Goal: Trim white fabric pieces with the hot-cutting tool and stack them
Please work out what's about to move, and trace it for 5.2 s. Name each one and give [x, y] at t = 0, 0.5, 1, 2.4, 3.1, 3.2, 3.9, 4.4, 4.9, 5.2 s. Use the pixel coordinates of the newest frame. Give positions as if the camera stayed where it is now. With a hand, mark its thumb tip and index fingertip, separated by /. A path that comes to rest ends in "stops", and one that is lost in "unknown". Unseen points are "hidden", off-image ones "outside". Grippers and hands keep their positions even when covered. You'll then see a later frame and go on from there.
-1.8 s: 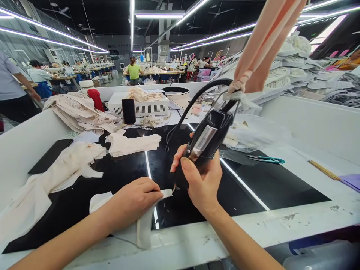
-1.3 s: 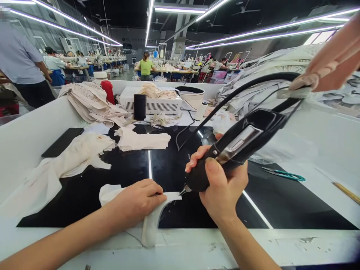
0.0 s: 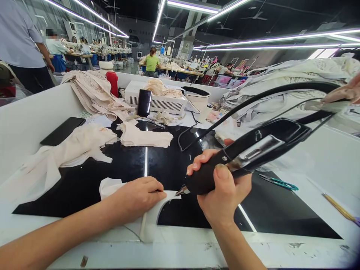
black hot-cutting tool: [245, 155] [238, 157] [241, 159] [252, 180] [240, 163] [237, 162] [220, 157] [230, 169] [217, 158] [218, 154]
white fabric piece: [146, 216] [146, 215] [146, 216] [130, 185] [131, 189] [131, 190] [133, 190] [134, 189] stops
left hand: [159, 195]/[164, 200] [159, 195]/[164, 198] [156, 193]/[163, 194] [159, 228]/[162, 198] [163, 256]/[166, 206] [163, 257]/[167, 207] [162, 259]/[167, 210] [159, 257]/[159, 211] stops
right hand: [212, 157]/[219, 148] [207, 160]/[217, 148] [209, 161]/[217, 151] [209, 185]/[217, 174] [205, 170]/[208, 160] [202, 170]/[207, 161] [187, 160]/[198, 156] [194, 174]/[205, 163] [185, 162]/[194, 157] [185, 157]/[194, 154]

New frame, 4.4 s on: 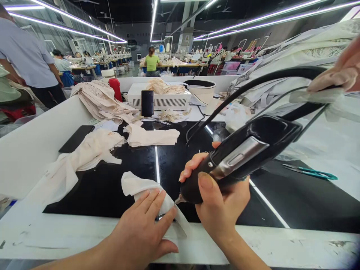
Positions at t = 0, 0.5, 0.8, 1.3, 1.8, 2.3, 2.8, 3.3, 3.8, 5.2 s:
black hot-cutting tool: [237, 159] [223, 149] [224, 144] [210, 143] [247, 139] [285, 171] [281, 174] [287, 171] [285, 170] [246, 152]
white fabric piece: [146, 188] [147, 188] [147, 188] [148, 187] [164, 194] [169, 204] [159, 192] [162, 188] [162, 188] [168, 196]
left hand: [178, 256]/[173, 209] [178, 253]/[175, 209] [179, 253]/[175, 210] [179, 244]/[173, 205] [146, 200]/[160, 198] [155, 202]/[161, 205] [181, 219]/[183, 219] [178, 216]/[179, 211] [176, 216]/[185, 209] [175, 221]/[183, 208]
right hand: [199, 167]/[212, 155] [189, 156]/[200, 151] [190, 151]/[199, 148] [179, 151]/[193, 147] [203, 144]/[220, 140] [234, 178]/[244, 156] [233, 179]/[240, 160] [233, 181]/[243, 159] [232, 182]/[243, 157] [207, 157]/[221, 143]

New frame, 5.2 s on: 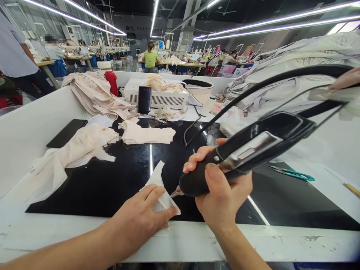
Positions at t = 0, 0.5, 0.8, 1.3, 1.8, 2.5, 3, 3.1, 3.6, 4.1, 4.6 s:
black hot-cutting tool: [243, 154] [249, 162] [251, 163] [243, 160] [221, 149] [215, 149] [214, 148] [213, 148] [195, 141] [187, 135] [191, 134]
white fabric piece: [160, 194] [161, 206] [161, 218] [157, 221] [158, 220] [147, 217] [147, 217] [147, 217] [148, 217] [149, 218] [147, 217]
left hand: [167, 218]/[175, 206] [175, 233]/[169, 205] [162, 218]/[160, 205] [155, 218]/[164, 203] [156, 218]/[165, 203] [155, 184]/[162, 186] [148, 190]/[154, 193] [148, 193]/[154, 194] [149, 195]/[154, 193] [146, 194]/[154, 193] [147, 192]/[153, 191]
right hand: [204, 158]/[217, 144] [201, 166]/[215, 151] [200, 167]/[211, 157] [200, 165]/[210, 154] [185, 153]/[197, 149] [178, 153]/[194, 147] [181, 154]/[196, 149] [182, 154]/[195, 150] [173, 146]/[187, 144] [167, 142]/[181, 139] [165, 142]/[182, 137]

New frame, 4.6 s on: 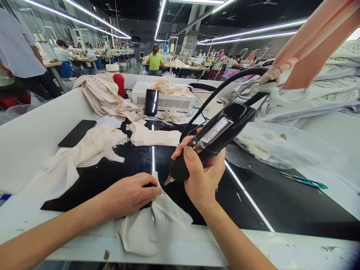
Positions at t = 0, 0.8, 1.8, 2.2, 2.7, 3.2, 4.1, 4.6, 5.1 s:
black hot-cutting tool: [213, 140] [270, 125] stops
white fabric piece: [156, 221] [169, 212] [151, 130] [151, 135] [154, 135] [157, 136] stops
white fabric piece: hidden hidden hidden hidden hidden hidden [86, 155] [82, 155] [114, 199]
left hand: [156, 195]/[162, 194] [168, 199]/[167, 202] [141, 118]/[137, 120] [134, 137]/[138, 138] [132, 136]/[140, 136] [143, 136]/[147, 133] [94, 143]/[92, 143] [92, 143]/[86, 146] [130, 171]/[122, 170]
right hand: [180, 145]/[196, 142] [210, 179]/[208, 174] [171, 127]/[164, 129] [170, 136]/[162, 135] [174, 141]/[166, 140] [173, 145]/[164, 142] [153, 165]/[143, 169] [148, 169]/[138, 174] [122, 211]/[111, 183]

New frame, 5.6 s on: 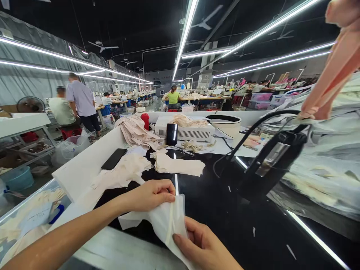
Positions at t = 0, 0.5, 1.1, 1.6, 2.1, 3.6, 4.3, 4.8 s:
black hot-cutting tool: [270, 164] [270, 164] [281, 172] [234, 163] [225, 162] [229, 163] [231, 161] [226, 163]
white fabric piece: [164, 219] [196, 243] [164, 228] [157, 236] [158, 236] [154, 238] stops
left hand: [175, 199]/[170, 200] [190, 218]/[191, 227] [196, 241]/[204, 257] [199, 239]/[203, 257] [200, 240]/[208, 256] [201, 243]/[206, 251] [203, 246]/[207, 246] [204, 245]/[207, 247]
right hand: [167, 233]/[164, 235] [224, 262]/[223, 266] [253, 181]/[260, 174] [225, 172]/[235, 167] [227, 172]/[231, 166] [226, 176]/[229, 167] [230, 173]/[231, 167] [224, 176]/[228, 166]

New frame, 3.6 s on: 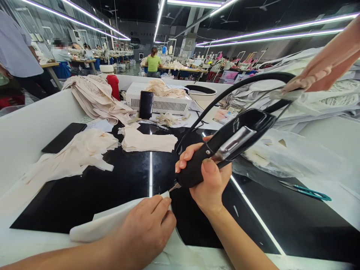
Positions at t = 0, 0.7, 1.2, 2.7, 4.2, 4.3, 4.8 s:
black hot-cutting tool: [225, 147] [230, 144] [219, 147] [207, 152] hidden hidden hidden
white fabric piece: [118, 218] [118, 218] [118, 219] [117, 219] [119, 201] stops
left hand: [165, 213]/[169, 216] [167, 214]/[170, 212] [167, 214]/[170, 213] [168, 210]/[171, 210] [176, 221]/[178, 210] [176, 216]/[177, 209] [176, 204]/[169, 214]
right hand: [203, 156]/[204, 142] [209, 153]/[208, 142] [200, 157]/[204, 141] [192, 159]/[196, 147] [241, 193]/[240, 164] stops

